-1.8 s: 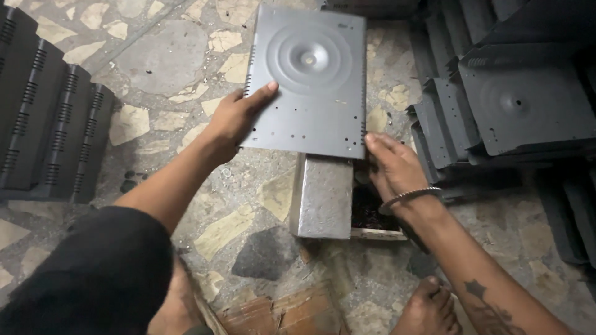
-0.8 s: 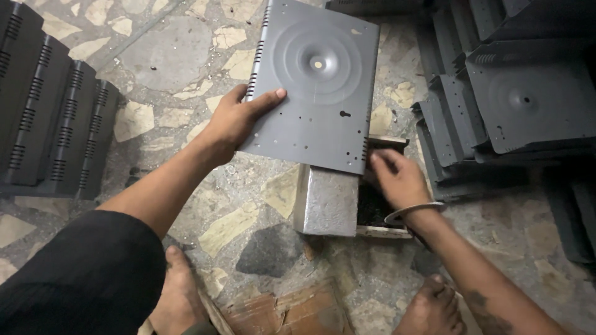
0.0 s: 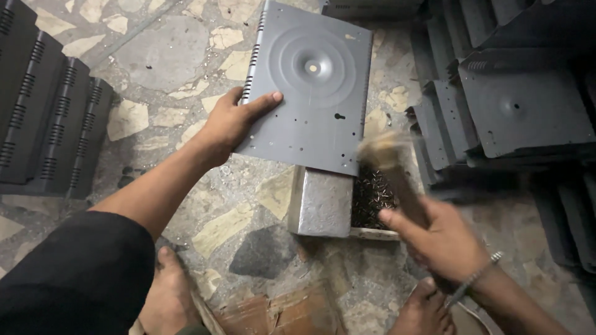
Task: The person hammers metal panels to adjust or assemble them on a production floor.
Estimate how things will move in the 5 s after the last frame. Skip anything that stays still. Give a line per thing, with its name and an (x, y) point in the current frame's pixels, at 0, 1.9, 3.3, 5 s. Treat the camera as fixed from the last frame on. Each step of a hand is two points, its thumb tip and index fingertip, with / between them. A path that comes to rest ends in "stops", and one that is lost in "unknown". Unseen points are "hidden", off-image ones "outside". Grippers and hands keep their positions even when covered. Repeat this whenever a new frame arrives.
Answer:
gray metal panel: (307, 89) hidden (173, 137) (173, 137)
wooden-handled hammer: (399, 186) (381, 180) hidden (392, 184)
right hand: (397, 212)/(413, 229) (361, 201)/(352, 181) (344, 148)/(337, 143) (520, 168)/(529, 134)

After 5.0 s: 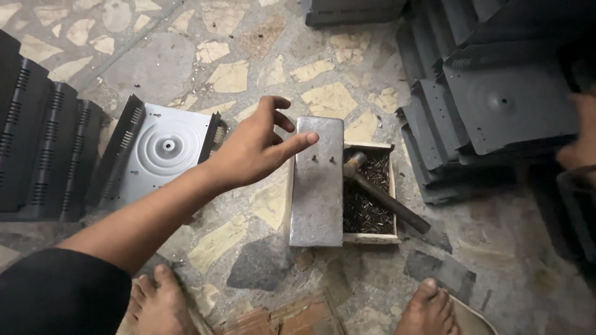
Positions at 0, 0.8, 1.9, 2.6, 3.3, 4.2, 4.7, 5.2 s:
gray metal panel: (514, 102) (480, 93) (332, 118) (331, 120) (332, 122) (324, 120) stops
wooden-handled hammer: (382, 191) (382, 191) hidden hidden hidden hidden (496, 93) (452, 134)
left hand: (315, 144)/(286, 108) (341, 109)/(324, 92) (303, 117)/(290, 126) (303, 118)/(289, 129) (302, 120)/(296, 130) (294, 116)/(286, 132) stops
right hand: (515, 159)/(522, 125) (424, 244)/(430, 249) (374, 129)/(369, 145) (374, 129)/(370, 140) (376, 127)/(373, 137) (386, 197)/(393, 189) (436, 143)/(438, 162) (421, 277)/(426, 290)

